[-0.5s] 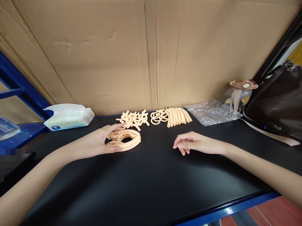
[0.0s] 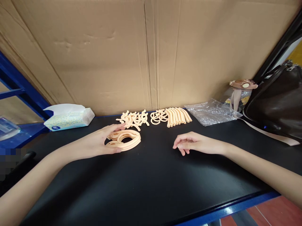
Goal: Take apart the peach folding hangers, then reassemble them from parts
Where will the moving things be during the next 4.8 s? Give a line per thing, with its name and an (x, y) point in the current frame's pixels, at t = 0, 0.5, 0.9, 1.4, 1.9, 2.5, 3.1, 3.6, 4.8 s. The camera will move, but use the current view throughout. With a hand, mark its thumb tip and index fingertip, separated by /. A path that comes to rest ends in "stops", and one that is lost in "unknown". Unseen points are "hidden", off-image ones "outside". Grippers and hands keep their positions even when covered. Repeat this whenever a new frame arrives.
pair of curved peach hanger arms: (186, 114) (186, 114) (186, 114) (186, 114) (186, 114) (186, 114) (188, 113) (194, 118) (182, 148)
left hand: (122, 147)/(125, 125) (122, 148)/(125, 125) (122, 148)/(126, 124) (152, 155)/(156, 136) (165, 153)/(169, 143) (164, 153)/(168, 144) (163, 154)/(168, 144) (163, 154)/(168, 144) (165, 156)/(172, 143)
right hand: (177, 146)/(175, 151) (178, 147)/(175, 151) (177, 147)/(175, 151) (178, 148)/(175, 152) (179, 147)/(175, 151) (185, 124)/(183, 125) (190, 119)/(190, 120) (190, 127)/(196, 127) (190, 175)/(186, 169)

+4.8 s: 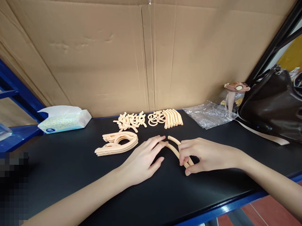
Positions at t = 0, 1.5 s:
pair of curved peach hanger arms: (178, 149) (169, 142)
left hand: (162, 158)/(169, 145) (160, 154)/(162, 143)
right hand: (186, 176)/(183, 170) (177, 142)/(176, 142)

